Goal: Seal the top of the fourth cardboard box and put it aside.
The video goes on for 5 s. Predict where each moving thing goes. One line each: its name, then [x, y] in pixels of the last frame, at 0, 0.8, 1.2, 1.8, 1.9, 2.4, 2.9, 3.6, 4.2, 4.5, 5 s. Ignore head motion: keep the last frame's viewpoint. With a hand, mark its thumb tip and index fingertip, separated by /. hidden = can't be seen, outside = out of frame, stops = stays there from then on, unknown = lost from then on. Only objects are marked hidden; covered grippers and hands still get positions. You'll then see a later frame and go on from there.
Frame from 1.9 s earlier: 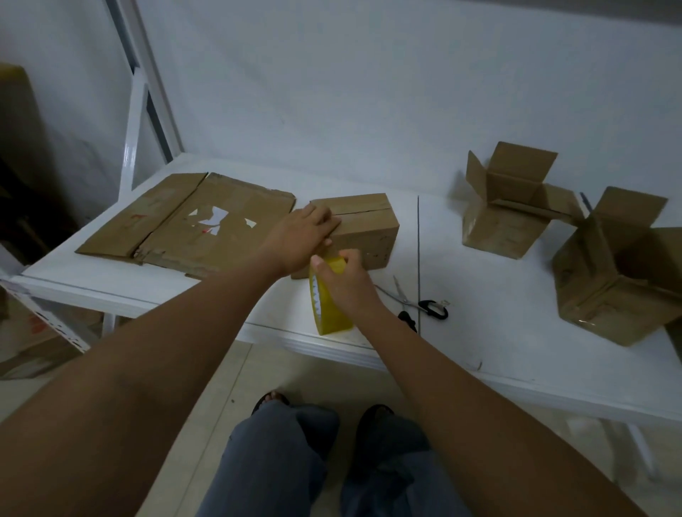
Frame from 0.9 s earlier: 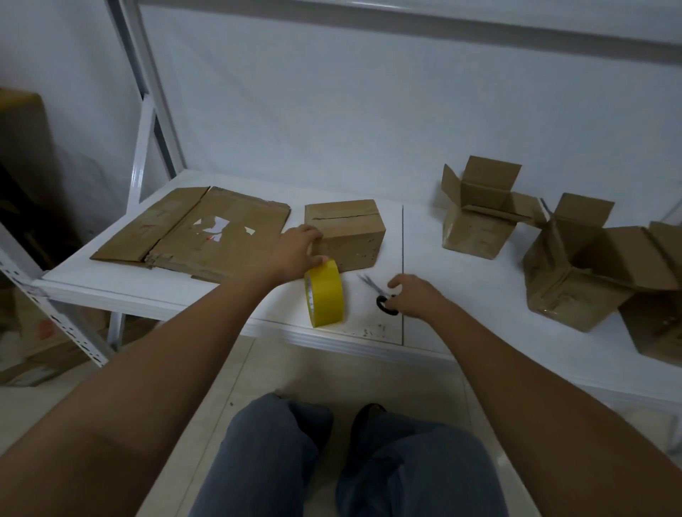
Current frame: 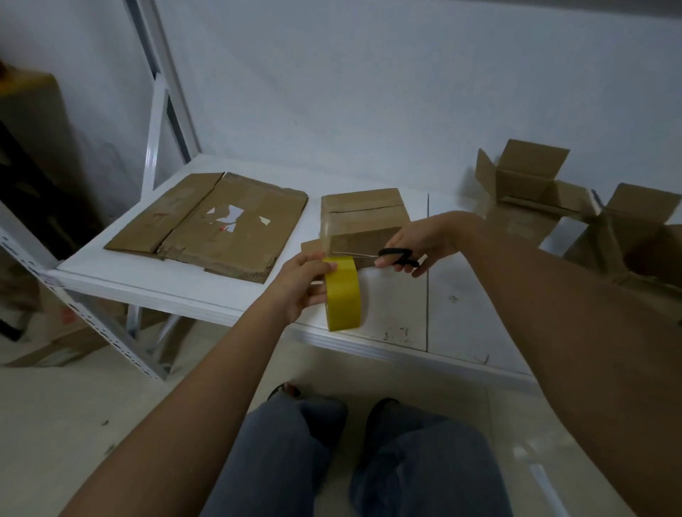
yellow tape roll: [342, 293] [325, 300] [321, 298] [318, 298] [315, 301] [321, 319] [326, 381] [343, 349] [348, 307] [361, 310] [464, 312]
black-handled scissors: [378, 257] [362, 255] [357, 252] [353, 260] [355, 267] [363, 295] [407, 316] stops
left hand: [334, 267]/[329, 256] [325, 267]/[329, 264] [318, 263]/[322, 263] [317, 260]/[317, 260] [315, 264]/[317, 262] [319, 298]/[324, 273] [328, 371]/[334, 328] [350, 365]/[321, 299] [356, 325]/[313, 266] [366, 312]/[334, 272] [392, 334]/[378, 311]
right hand: [372, 264]/[383, 270] [356, 263]/[364, 267] [353, 263]/[358, 265] [345, 271]/[357, 273] [348, 275]/[362, 277] [363, 276]/[361, 269] [342, 323]/[340, 324] [367, 322]/[363, 322] [387, 309]/[407, 295] [373, 342]/[380, 308] [462, 328]/[460, 295]

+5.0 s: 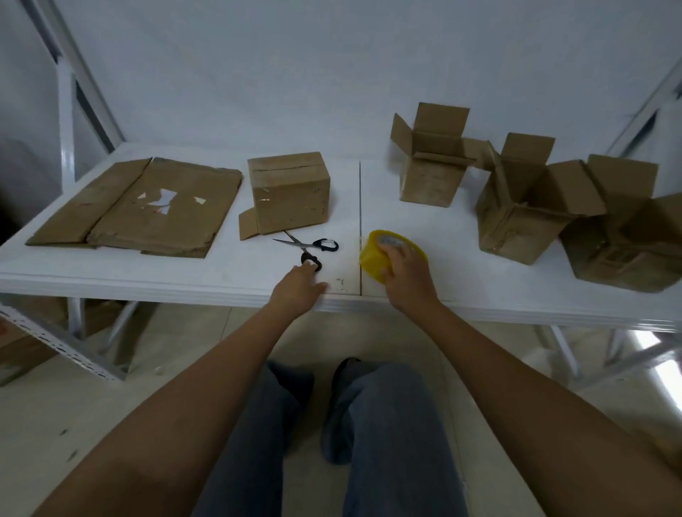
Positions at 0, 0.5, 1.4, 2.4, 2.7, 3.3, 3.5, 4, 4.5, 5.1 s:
small cardboard box: [289, 192] [289, 192] [279, 194] [283, 234] [279, 239] [271, 240] [271, 241] [275, 241] [278, 241] [287, 241]
yellow tape roll: [390, 256] [407, 249] [415, 244] stops
left hand: [328, 283]/[316, 267] [339, 291]/[336, 263] [256, 165]/[258, 148] [277, 262]/[269, 238] [267, 270]/[267, 233] [242, 236]/[257, 221] [242, 236]/[256, 219] [250, 237]/[261, 226] [260, 241]/[268, 221] [250, 226]/[259, 209]
right hand: [385, 267]/[382, 240] [398, 263]/[391, 240] [290, 164]/[289, 154] [288, 214]/[272, 201] [276, 223]/[270, 208] [253, 247]/[275, 217] [253, 253]/[283, 241] [269, 261]/[274, 214] [268, 243]/[279, 217] [302, 220]/[301, 203]

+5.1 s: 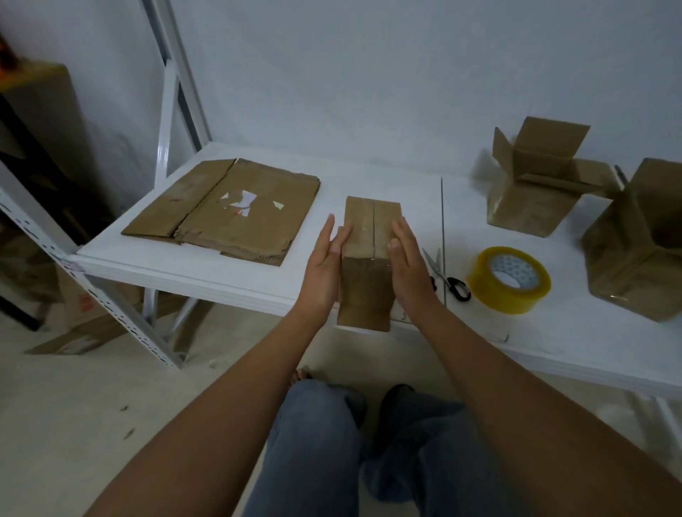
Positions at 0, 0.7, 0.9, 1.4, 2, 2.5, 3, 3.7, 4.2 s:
small cardboard box: [369, 259] [366, 256] [366, 256] [367, 257] [321, 245] [308, 247] [327, 260] [306, 255] [293, 250]
left hand: [340, 242]/[350, 224] [342, 258]/[355, 237] [349, 267]/[353, 238] [343, 260]/[355, 240] [296, 262]/[295, 232] [281, 250]/[275, 224] [286, 266]/[293, 254] [284, 247]/[289, 221] [289, 251]/[298, 239]
right hand: [393, 240]/[392, 220] [391, 233]/[382, 220] [392, 234]/[383, 221] [392, 236]/[383, 222] [340, 263]/[344, 234] [330, 268]/[342, 241] [345, 262]/[351, 237] [295, 281]/[337, 228] [281, 288]/[324, 231]

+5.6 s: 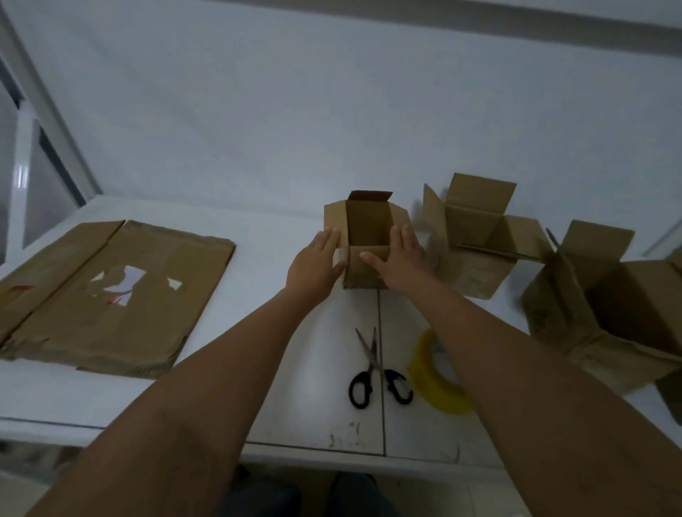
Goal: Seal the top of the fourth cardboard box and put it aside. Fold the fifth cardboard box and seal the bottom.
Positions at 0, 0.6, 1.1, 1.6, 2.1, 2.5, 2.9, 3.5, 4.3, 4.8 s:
larger cardboard box with torn white label: [112, 293] [110, 286] [156, 361] [156, 365] [165, 395] [153, 437] [183, 435] [174, 365] [164, 287] [178, 291]
left hand: [347, 257]/[335, 228] [185, 337]/[154, 315] [116, 474]/[148, 444] [161, 448]/[153, 396] [175, 482]/[185, 418] outside/[124, 483] outside outside [64, 342]/[98, 283] [156, 400]/[178, 340]
right hand: [364, 253]/[396, 225] [222, 327]/[233, 287] [212, 372]/[238, 327] [229, 374]/[266, 327] [219, 466]/[248, 406] outside outside outside/[230, 408] [151, 347]/[227, 244] [212, 307]/[204, 272]

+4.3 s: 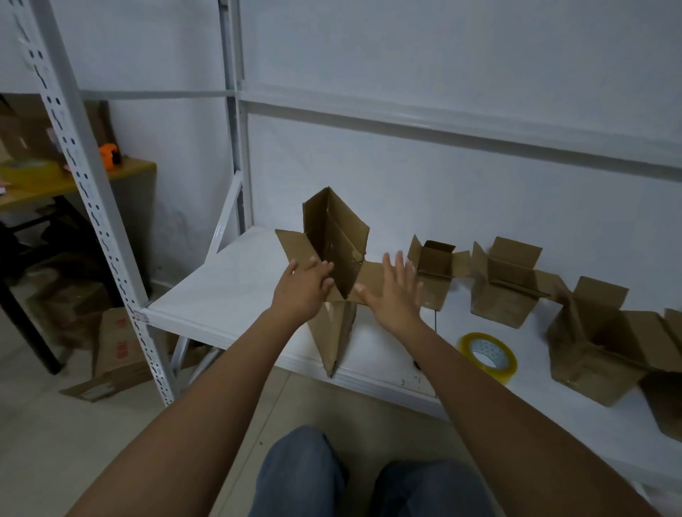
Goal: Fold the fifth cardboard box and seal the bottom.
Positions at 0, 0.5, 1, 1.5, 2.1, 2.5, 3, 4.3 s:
larger cardboard box with torn white label: [332, 272] [333, 276] [322, 269] [327, 269] [336, 289] [340, 286] [336, 283] [356, 294]
left hand: [330, 274]/[333, 257] [348, 308]/[349, 291] [328, 293]/[321, 281] [310, 293]/[323, 294] [310, 301]/[318, 291] [315, 281]/[314, 266] [325, 281]/[311, 260] [350, 291]/[329, 269]
right hand: [357, 282]/[385, 249] [368, 277]/[359, 265] [363, 286]/[366, 264] [363, 287]/[367, 281] [372, 314]/[368, 313] [362, 299]/[368, 301] [352, 286]/[371, 259] [368, 265]/[384, 229]

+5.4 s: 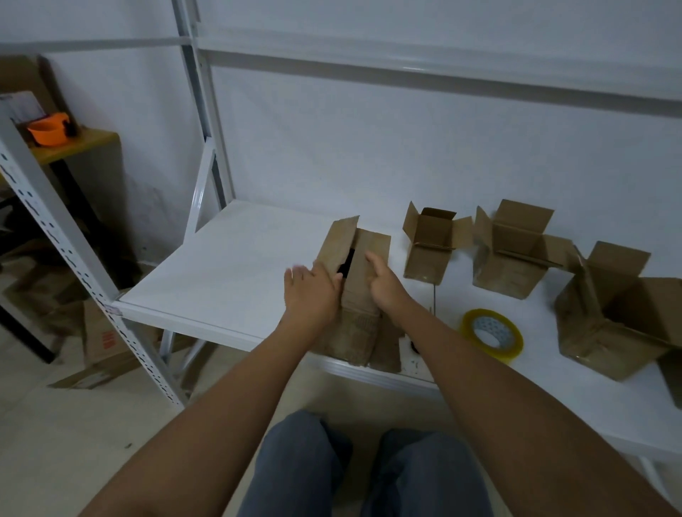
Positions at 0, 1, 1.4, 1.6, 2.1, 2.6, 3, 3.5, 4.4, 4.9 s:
yellow tape roll: [491, 335] [491, 335] [491, 335] [491, 335] [491, 335] [494, 334] [482, 313] [493, 297] [429, 290] [394, 203]
larger cardboard box with torn white label: [355, 293] [335, 299] [353, 306] [355, 306] [356, 298] [356, 299] [358, 297] [367, 301] stops
left hand: [335, 274]/[316, 264] [322, 280]/[321, 254] [354, 296]/[344, 255] [349, 294]/[347, 252] [403, 283]/[367, 253] [394, 278]/[374, 256] [389, 275]/[373, 250] [418, 259]/[415, 261] [363, 232]/[372, 237] [329, 191]/[333, 186]
right hand: [373, 279]/[365, 251] [359, 254]/[368, 235] [398, 271]/[406, 262] [400, 276]/[408, 266] [419, 286]/[418, 271] [478, 352]/[478, 318] [485, 324]/[491, 296] [466, 308]/[493, 275] [405, 280]/[423, 235] [381, 206]/[383, 171]

